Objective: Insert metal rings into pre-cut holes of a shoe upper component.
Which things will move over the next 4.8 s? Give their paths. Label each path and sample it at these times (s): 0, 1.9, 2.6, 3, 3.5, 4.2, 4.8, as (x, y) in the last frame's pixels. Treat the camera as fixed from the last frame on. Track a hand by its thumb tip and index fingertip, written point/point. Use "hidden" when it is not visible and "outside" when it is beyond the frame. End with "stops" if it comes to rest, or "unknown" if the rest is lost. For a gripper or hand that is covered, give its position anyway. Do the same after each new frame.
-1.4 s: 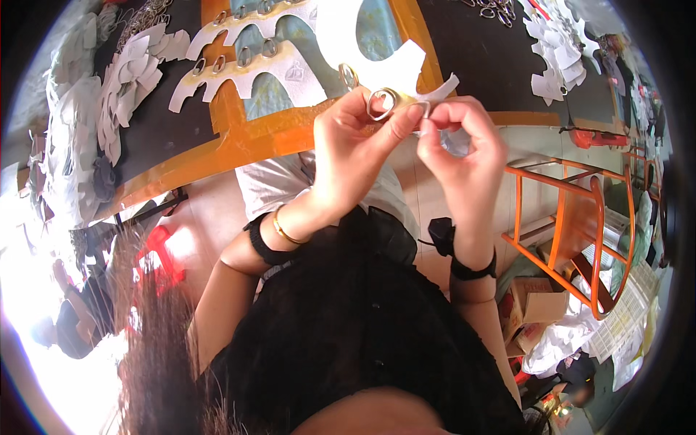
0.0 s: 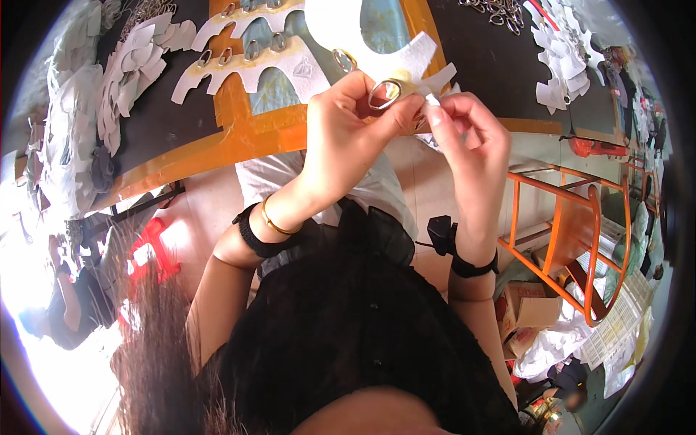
white shoe upper piece with metal rings: (411, 80) (421, 87) (421, 95) (417, 95) (425, 104) (425, 107) (421, 102)
left hand: (416, 102)/(402, 103) (414, 91)/(416, 85) (424, 119)/(407, 104) (420, 110)/(411, 88) (421, 120)/(412, 105) (414, 126)/(406, 97) (412, 133)/(399, 110)
right hand: (432, 113)/(437, 116) (449, 124)/(480, 93) (432, 116)/(448, 116) (430, 120)/(442, 113) (429, 126)/(439, 117) (435, 125)/(460, 87) (432, 122)/(441, 117)

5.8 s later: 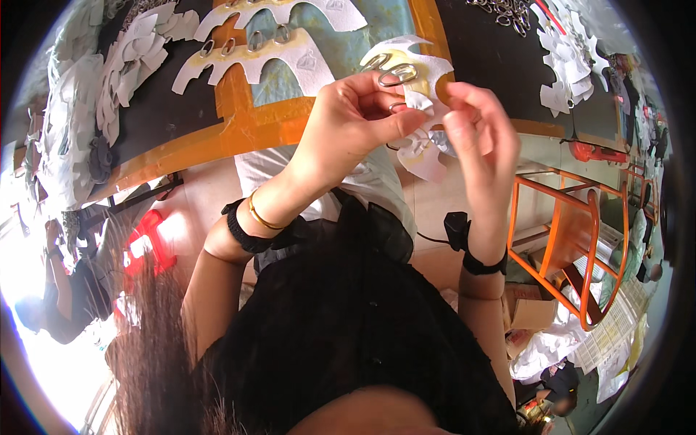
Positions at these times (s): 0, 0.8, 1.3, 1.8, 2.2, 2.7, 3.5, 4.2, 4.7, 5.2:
white shoe upper piece with metal rings: (422, 107) (426, 124) (427, 118) (423, 102) (425, 106) (429, 133) (423, 141) (426, 134) (412, 97) (411, 77)
left hand: (418, 122)/(411, 98) (417, 135)/(417, 116) (416, 118)/(416, 101) (409, 132)/(406, 108) (411, 111)/(408, 94) (421, 157)/(421, 107) (412, 117)/(416, 118) (405, 105)/(420, 87) (381, 72)/(397, 83) (408, 105)/(402, 97)
right hand: (443, 113)/(452, 96) (428, 126)/(433, 126) (440, 113)/(448, 112) (431, 111)/(419, 111) (432, 115)/(426, 100) (457, 98)/(438, 109) (441, 105)/(434, 120) (452, 89)/(448, 113) (447, 94)/(461, 84) (412, 101)/(428, 96)

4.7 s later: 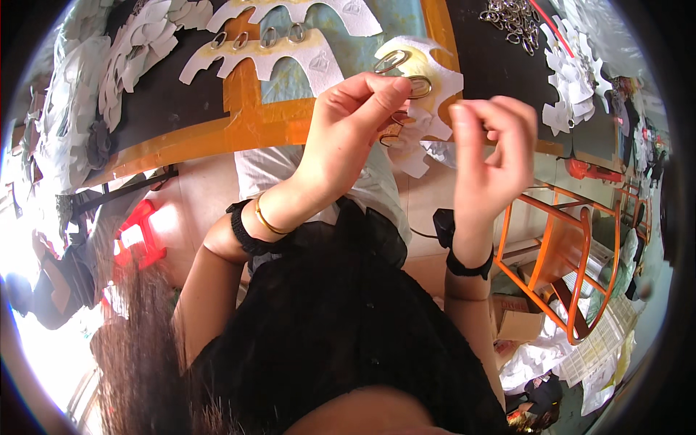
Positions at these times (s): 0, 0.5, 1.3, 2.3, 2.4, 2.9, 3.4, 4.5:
white shoe upper piece with metal rings: (422, 107) (422, 87) (423, 119) (410, 116) (408, 114) (423, 95) (426, 98) (430, 90)
left hand: (394, 80)/(408, 92) (418, 115)/(412, 106) (415, 107)/(420, 108) (410, 90)/(409, 103) (409, 92)/(408, 103) (410, 98)/(413, 93) (412, 119)/(408, 107) (404, 87)/(407, 87)
right hand: (456, 107)/(471, 98) (421, 111)/(438, 107) (433, 120)/(448, 116) (427, 109)/(442, 99) (418, 114)/(437, 96) (435, 110)/(439, 109) (433, 105)/(439, 105) (413, 116)/(462, 64)

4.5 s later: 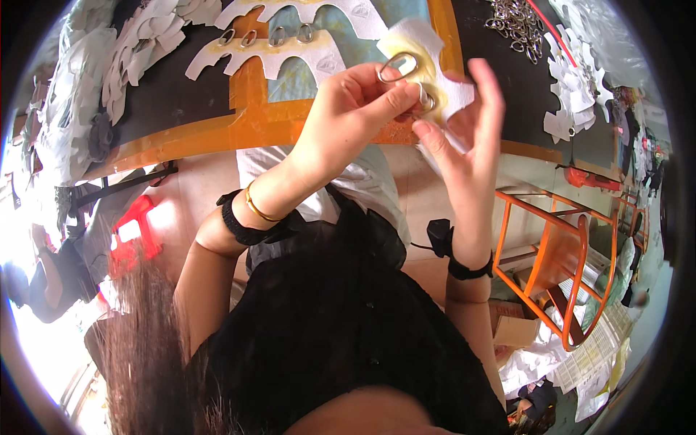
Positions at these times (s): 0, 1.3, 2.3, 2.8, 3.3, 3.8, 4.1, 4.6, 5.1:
white shoe upper piece with metal rings: (435, 96) (411, 103) outside hidden hidden hidden hidden outside hidden
left hand: (411, 92)/(413, 92) (413, 109)/(399, 109) outside unknown
right hand: (418, 120)/(467, 71) (430, 110)/(437, 99) outside unknown

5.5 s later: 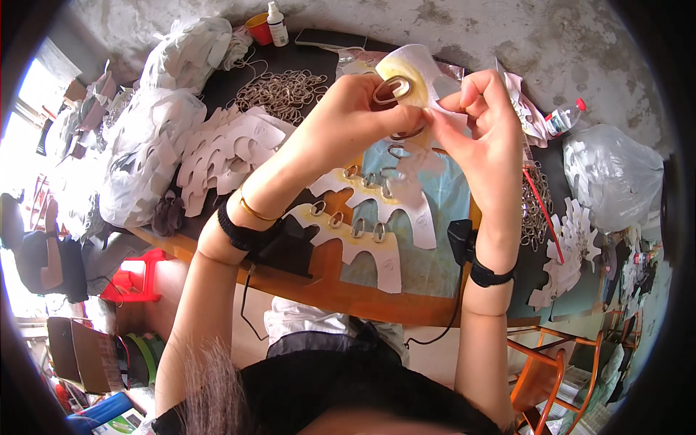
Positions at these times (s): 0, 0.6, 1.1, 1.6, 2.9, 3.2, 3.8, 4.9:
white shoe upper piece with metal rings: (422, 113) (404, 71) (427, 79) (429, 92) (413, 73) (413, 72) (409, 80) (416, 80)
left hand: (419, 117)/(415, 111) (398, 76)/(395, 86) (413, 80)/(413, 90) (425, 94)/(430, 102) (414, 84)/(415, 87) (409, 78)/(415, 85) (418, 95)/(412, 88) (415, 92)/(417, 87)
right hand: (430, 114)/(460, 104) (424, 102)/(441, 100) (443, 103)/(446, 106) (453, 96)/(442, 97) (433, 105)/(440, 107) (426, 103)/(432, 107) (427, 101)/(429, 101) (424, 106)/(428, 100)

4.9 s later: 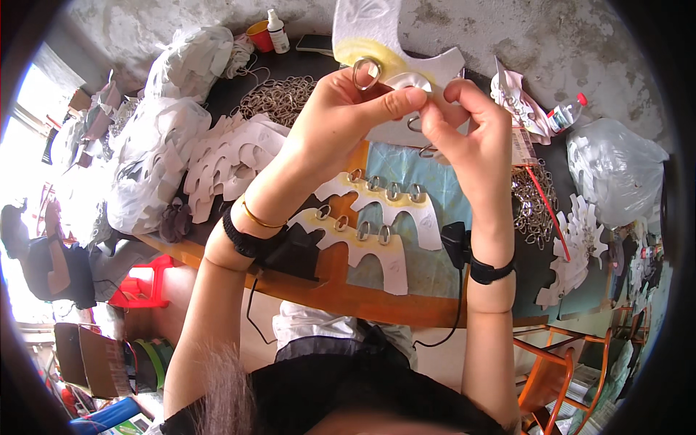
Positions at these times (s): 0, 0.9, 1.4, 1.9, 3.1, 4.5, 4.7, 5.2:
white shoe upper piece with metal rings: (415, 83) (413, 85) (418, 84) (430, 129) (426, 129) (418, 118) (416, 132) (417, 116)
left hand: (414, 95)/(416, 90) (424, 95)/(424, 86) (422, 96)/(423, 91) (400, 106)/(419, 117) (417, 110)/(418, 97) (410, 87)/(418, 90) (396, 80)/(415, 101) (417, 117)/(414, 87)
right hand: (425, 108)/(429, 103) (436, 100)/(449, 98) (433, 104)/(439, 110) (437, 120)/(415, 109) (445, 93)/(422, 94) (422, 127)/(429, 120) (414, 129)/(435, 119) (440, 92)/(431, 109)

